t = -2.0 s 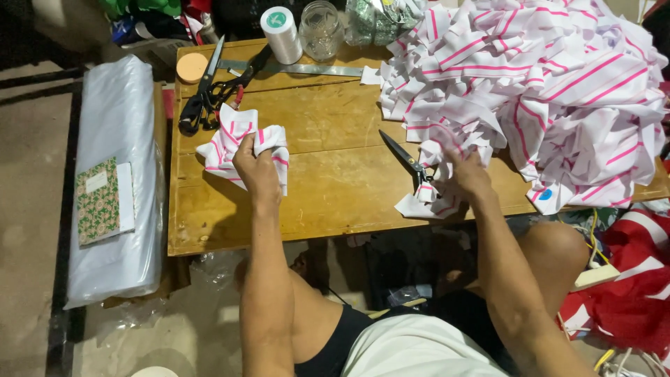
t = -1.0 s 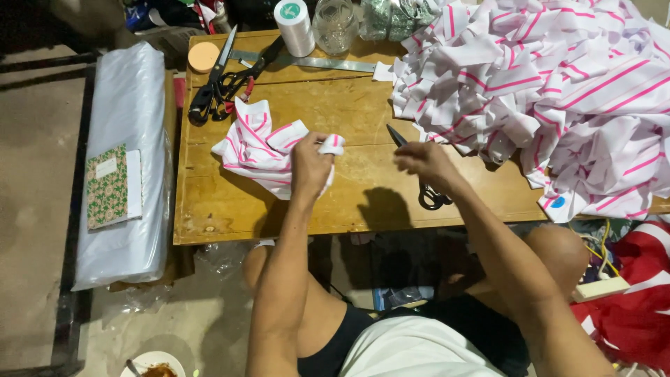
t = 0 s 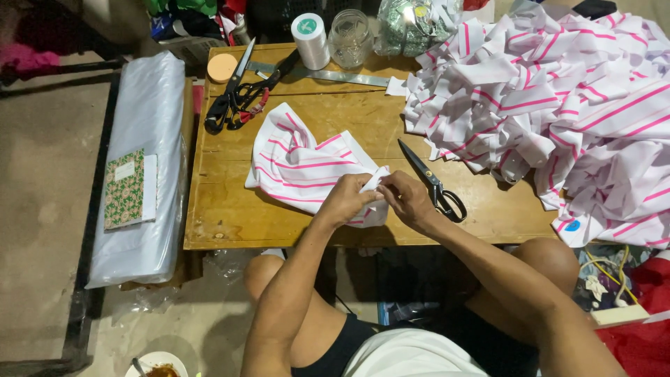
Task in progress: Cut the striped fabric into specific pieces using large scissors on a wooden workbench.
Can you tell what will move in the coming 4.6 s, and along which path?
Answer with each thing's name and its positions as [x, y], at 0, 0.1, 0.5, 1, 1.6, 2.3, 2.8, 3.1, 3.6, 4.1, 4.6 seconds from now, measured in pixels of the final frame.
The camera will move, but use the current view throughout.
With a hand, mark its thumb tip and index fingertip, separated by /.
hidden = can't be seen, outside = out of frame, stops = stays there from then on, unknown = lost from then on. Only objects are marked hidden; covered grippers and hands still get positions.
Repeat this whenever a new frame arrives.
white fabric panel with pink stripes: [309, 168] [311, 167] [338, 141] [343, 158] [344, 175] [349, 174] [338, 181] [325, 177] [369, 176] [332, 86] [292, 132]
left hand: [380, 197]/[381, 194] [374, 193]/[381, 185] [220, 150]/[209, 131] [345, 156]/[342, 131] [364, 170]/[382, 148] [360, 159]/[363, 164] [360, 157]/[353, 167] [399, 189]/[384, 173] [289, 148]/[309, 150] [159, 43]/[160, 21] [249, 192]/[246, 190]
right hand: [380, 187]/[382, 183] [388, 181]/[391, 179] [503, 100]/[509, 103] [447, 118]/[438, 115] [479, 127]/[467, 126] [436, 148]/[435, 141] [396, 172]/[396, 145] [397, 183]/[393, 172] [538, 140]/[530, 130] [501, 0]/outside [405, 153]/[397, 143]

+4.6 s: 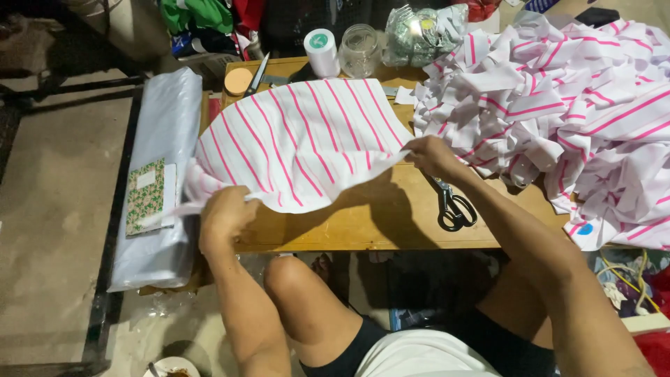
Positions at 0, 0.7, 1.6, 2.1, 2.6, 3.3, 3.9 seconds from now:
white fabric panel with pink stripes: [298, 145] [294, 162] [301, 184] [314, 168] [304, 170] stops
left hand: [256, 202]/[253, 200] [346, 158]/[336, 150] [332, 136]/[326, 119] [325, 135]/[314, 122] [315, 148]/[302, 129] [362, 145]/[352, 123] [360, 127]/[345, 110]
right hand: [409, 163]/[401, 153] [380, 198]/[387, 185] [384, 219]/[390, 209] [387, 218]/[388, 201] [379, 230]/[382, 216] [391, 217]/[402, 214] [391, 216]/[395, 205]

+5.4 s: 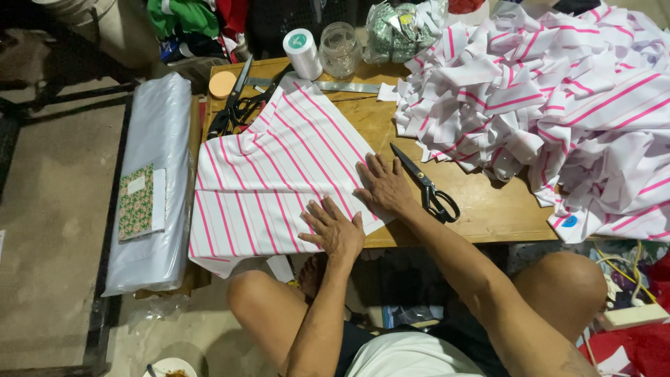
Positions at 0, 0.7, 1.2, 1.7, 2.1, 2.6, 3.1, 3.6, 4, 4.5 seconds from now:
large black-handled scissors: [427, 185] [419, 186] [409, 226] [424, 281] [415, 269] [416, 261] [415, 265] [415, 265] [411, 253] [410, 254]
left hand: [358, 216]/[326, 199] [374, 223]/[357, 192] [378, 224]/[365, 196] [385, 222]/[367, 194] stops
right hand: [354, 191]/[360, 165] [431, 213]/[433, 199] [421, 237]/[422, 240] [432, 299]/[444, 311] [416, 282]/[430, 292] [418, 277]/[435, 286] [419, 281]/[434, 292] [419, 286]/[435, 297] [411, 266]/[425, 278] [413, 272]/[428, 285]

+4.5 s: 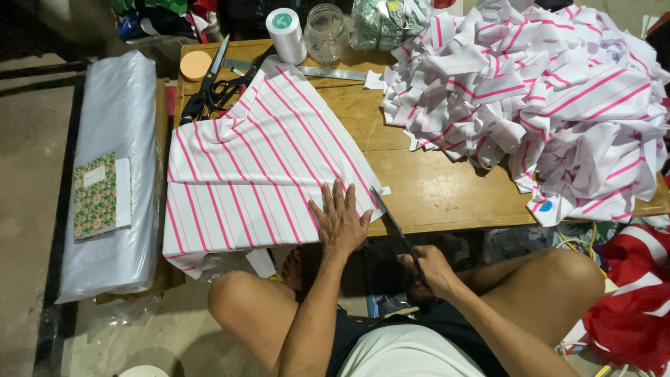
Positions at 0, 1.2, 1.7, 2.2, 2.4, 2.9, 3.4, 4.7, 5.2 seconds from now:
white fabric panel with pink stripes: [267, 170] [267, 170] [267, 170] [267, 170] [267, 170] [267, 175] [282, 179] stops
large black-handled scissors: [402, 237] [388, 214] [384, 207] [378, 199] [374, 191] [379, 196] [395, 217] [387, 205] [383, 197]
left hand: [372, 211]/[352, 186] [372, 212]/[350, 186] [372, 213]/[350, 185] [371, 215]/[350, 187] [364, 224]/[351, 187] [369, 229]/[356, 196] [358, 186]/[347, 167] [366, 190]/[343, 161] [366, 192]/[345, 161]
right hand: [396, 258]/[410, 270] [376, 231]/[393, 242] [372, 218]/[388, 233] [370, 208]/[385, 222] [363, 198]/[377, 214] [373, 210]/[383, 221] [388, 234]/[400, 245] [376, 216]/[391, 230] [372, 205]/[385, 220]

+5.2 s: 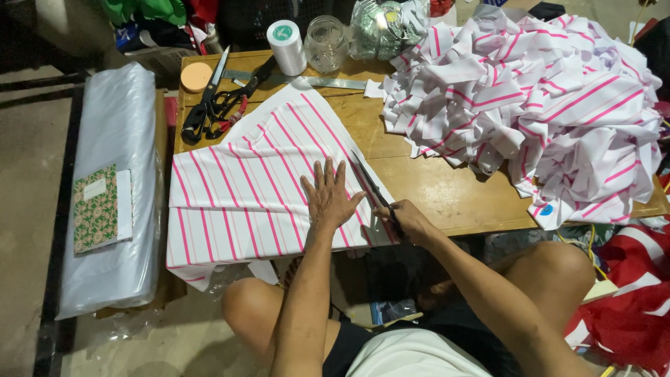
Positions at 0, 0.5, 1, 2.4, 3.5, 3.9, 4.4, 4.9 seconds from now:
white fabric panel with pink stripes: [280, 186] [280, 186] [280, 186] [280, 186] [286, 185] [291, 196] [295, 202] [295, 202]
large black-handled scissors: [381, 198] [376, 190] [371, 183] [359, 163] [352, 154] [372, 185] [373, 184] [379, 187]
left hand: [364, 193]/[343, 163] [365, 194]/[343, 164] [365, 193]/[343, 163] [355, 199]/[343, 164] [365, 202]/[345, 179] [383, 232]/[365, 199] [346, 178]/[341, 166] [357, 185]/[327, 147]
right hand: [371, 206]/[383, 221] [367, 201]/[381, 215] [366, 195]/[373, 207] [352, 174]/[366, 183] [343, 164]/[354, 173] [366, 198]/[377, 206] [368, 198]/[381, 207] [372, 201]/[387, 212]

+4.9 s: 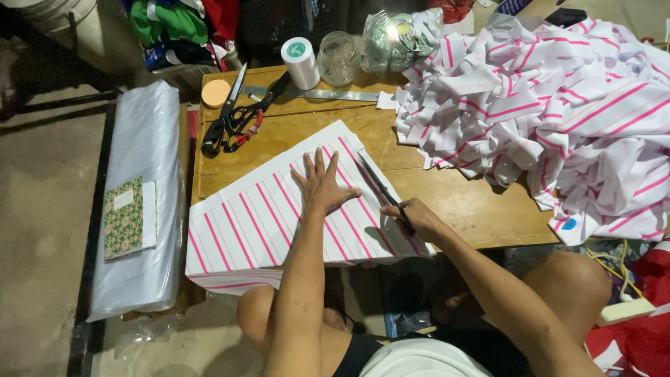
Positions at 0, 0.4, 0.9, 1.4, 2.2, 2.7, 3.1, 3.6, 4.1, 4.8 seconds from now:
large black-handled scissors: [387, 196] [373, 181] [373, 182] [370, 176] [361, 162] [358, 160] [386, 160] [420, 179] [420, 186] [420, 186]
right hand: [380, 209]/[395, 221] [364, 193]/[379, 205] [367, 196]/[381, 207] [364, 188]/[378, 201] [354, 173]/[367, 184] [350, 172]/[364, 182] [379, 177]/[387, 185] [434, 203]/[439, 197] [393, 203]/[394, 200] [405, 175]/[406, 167]

